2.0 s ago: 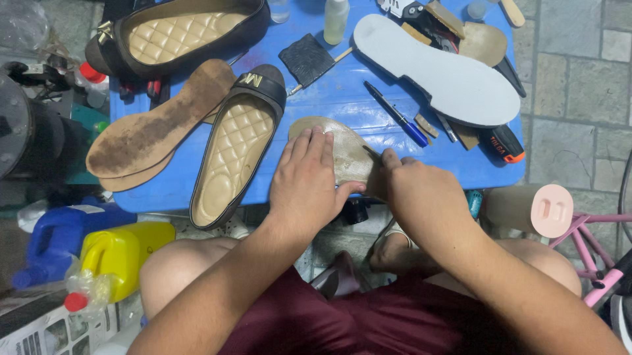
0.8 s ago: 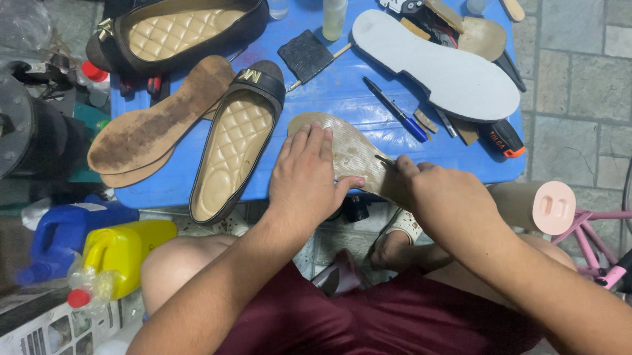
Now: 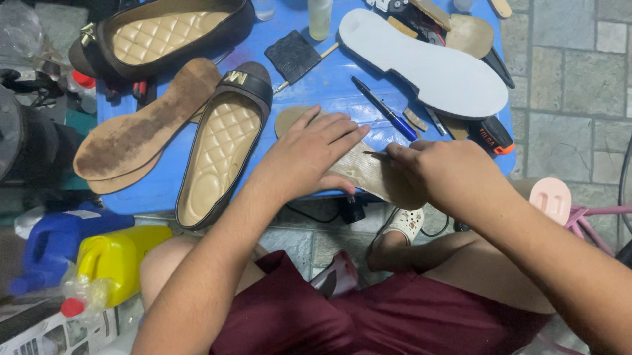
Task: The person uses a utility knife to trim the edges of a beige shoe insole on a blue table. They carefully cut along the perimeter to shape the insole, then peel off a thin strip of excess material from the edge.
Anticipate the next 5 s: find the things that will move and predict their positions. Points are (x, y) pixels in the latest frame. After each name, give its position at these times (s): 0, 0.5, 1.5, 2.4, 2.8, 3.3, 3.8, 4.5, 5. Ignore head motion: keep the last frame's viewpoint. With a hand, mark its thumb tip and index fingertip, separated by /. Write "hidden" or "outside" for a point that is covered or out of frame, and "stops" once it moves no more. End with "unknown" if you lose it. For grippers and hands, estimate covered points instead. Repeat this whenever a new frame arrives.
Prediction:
slim black utility knife: (383, 156) (388, 155) (401, 161) (412, 167) (417, 169) (423, 172) (417, 154) (423, 160) (429, 164)
left hand: (354, 194)/(366, 126) (350, 194)/(363, 133) (348, 191)/(361, 134) (348, 191)/(361, 135) (348, 191)/(360, 135) (352, 190)/(364, 135) (368, 189)/(373, 139) stops
right hand: (405, 169)/(394, 152) (407, 167)/(399, 153) (433, 179)/(412, 160) (446, 184)/(421, 161) (454, 190)/(428, 162) (453, 190)/(434, 166) (441, 166)/(426, 145) (453, 177)/(432, 154) (458, 186)/(439, 161)

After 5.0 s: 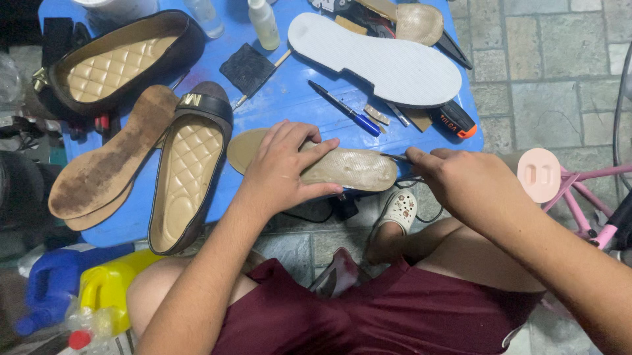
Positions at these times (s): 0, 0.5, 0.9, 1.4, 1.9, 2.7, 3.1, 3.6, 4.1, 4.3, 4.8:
beige shoe insole: (319, 167) (318, 169) (306, 170) (305, 168) (304, 168) (302, 168) (294, 180) (294, 181) (319, 187) (319, 186) (325, 185)
slim black utility knife: (402, 158) (392, 140) (388, 141) (394, 145) (396, 152) (392, 157) (364, 131) (364, 135) (339, 116) (336, 111) (347, 117)
left hand: (339, 193)/(337, 143) (342, 190)/(326, 143) (361, 185)/(348, 138) (361, 185)/(346, 137) (361, 183)/(344, 137) (358, 181)/(341, 134) (349, 169)/(317, 129) (348, 167)/(318, 127) (345, 153)/(304, 128) (343, 145)/(302, 120) (347, 146)/(301, 121)
right hand: (433, 177)/(412, 154) (412, 148)/(400, 133) (414, 151)/(398, 134) (414, 158)/(403, 139) (409, 168)/(408, 154) (393, 171)/(399, 171) (372, 144)/(373, 136) (373, 150)/(374, 140) (353, 127)/(352, 116) (351, 120)/(349, 108) (358, 130)/(355, 118)

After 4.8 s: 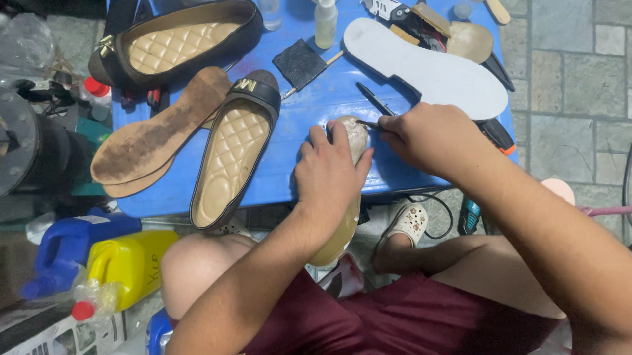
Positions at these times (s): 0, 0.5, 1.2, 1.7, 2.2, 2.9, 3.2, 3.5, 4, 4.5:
beige shoe insole: (346, 189) (360, 185) (356, 185) (355, 187) (355, 187) (355, 187) (357, 187) (356, 187) (354, 188) (357, 177)
slim black utility knife: (375, 125) (372, 111) (371, 125) (368, 135) (372, 140) (373, 149) (374, 152) (374, 156) (377, 161) (370, 146)
left hand: (371, 153)/(330, 124) (370, 139)/(329, 115) (350, 149)/(341, 105) (349, 149)/(340, 106) (351, 148)/(339, 105) (353, 148)/(342, 108) (357, 147)/(342, 110) (357, 145)/(341, 109) (343, 154)/(371, 122) (325, 127)/(345, 114)
right hand: (386, 139)/(382, 127) (386, 122)/(384, 112) (379, 141)/(380, 129) (372, 147)/(375, 141) (374, 153)/(382, 155) (374, 163)/(382, 163) (374, 165)/(380, 167) (375, 171)/(383, 173) (377, 176)/(384, 173) (375, 160)/(377, 157)

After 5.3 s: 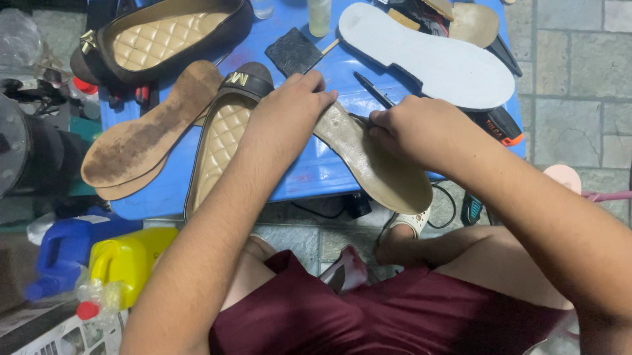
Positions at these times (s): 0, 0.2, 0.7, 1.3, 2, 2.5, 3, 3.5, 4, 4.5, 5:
beige shoe insole: (359, 148) (360, 148) (359, 149) (360, 149) (361, 150) (361, 150) (363, 150) (357, 168) (385, 137) (346, 183) (336, 201)
slim black utility knife: (365, 120) (366, 123) (379, 129) (392, 136) (402, 140) (407, 142) (411, 145) (408, 132) (566, 92) (402, 167) (386, 181)
left hand: (317, 108)/(333, 93) (318, 108)/(333, 92) (314, 109)/(333, 92) (316, 109)/(334, 92) (317, 110)/(334, 93) (319, 110)/(334, 95) (317, 111)/(334, 94) (350, 181)/(368, 140) (363, 149)/(361, 137) (351, 190)/(359, 171) (346, 206)/(348, 195)
right hand: (372, 133)/(378, 130) (373, 135)/(378, 129) (388, 142)/(394, 137) (401, 149)/(403, 138) (415, 149)/(416, 141) (420, 158)/(417, 143) (424, 163)/(419, 144) (409, 148)/(400, 138) (526, 95)/(521, 91) (382, 180)/(374, 175) (374, 197)/(367, 200)

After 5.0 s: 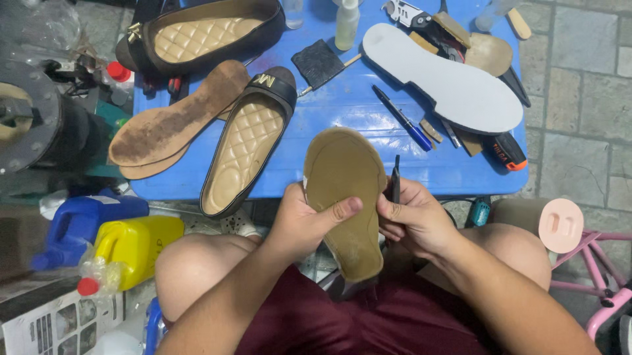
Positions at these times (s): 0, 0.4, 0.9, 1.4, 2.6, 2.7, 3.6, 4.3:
beige shoe insole: (346, 199) (346, 205) (340, 172) (351, 163) (339, 185) (337, 193) (359, 165) (356, 165)
slim black utility knife: (395, 184) (384, 183) (401, 174) (393, 173) hidden hidden (432, 153) (413, 154)
left hand: (355, 204)/(358, 194) (346, 191)/(362, 187) (335, 173)/(333, 149) (348, 190)/(347, 168) (337, 162)/(329, 147) (347, 174)/(328, 152) (377, 157)/(391, 130) (382, 207)/(384, 146)
right hand: (383, 199)/(375, 201) (374, 198)/(364, 198) (376, 184)/(371, 178) (380, 182)/(370, 185) (502, 228)/(473, 212) (504, 219)/(474, 206) (429, 164)/(427, 146) (421, 167)/(418, 151)

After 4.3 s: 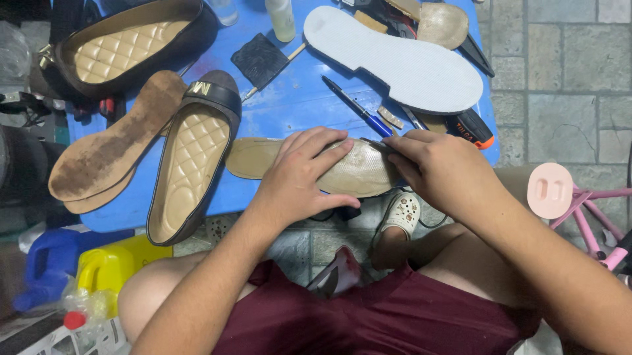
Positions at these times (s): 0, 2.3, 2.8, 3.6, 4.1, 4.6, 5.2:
beige shoe insole: (324, 166) (322, 163) (319, 164) (316, 171) (310, 179) stops
slim black utility knife: (383, 147) (400, 156) (403, 157) (402, 147) (383, 133) (389, 135) (377, 124)
left hand: (356, 207)/(350, 143) (360, 201)/(353, 145) (362, 198)/(351, 141) (366, 194)/(352, 136) (364, 182)/(341, 128) (365, 179)/(339, 125) (365, 166)/(330, 115)
right hand: (392, 160)/(389, 143) (435, 181)/(410, 150) (432, 178)/(413, 152) (431, 168)/(412, 146) (405, 144)/(391, 126) (412, 151)/(400, 131) (406, 136)/(389, 118)

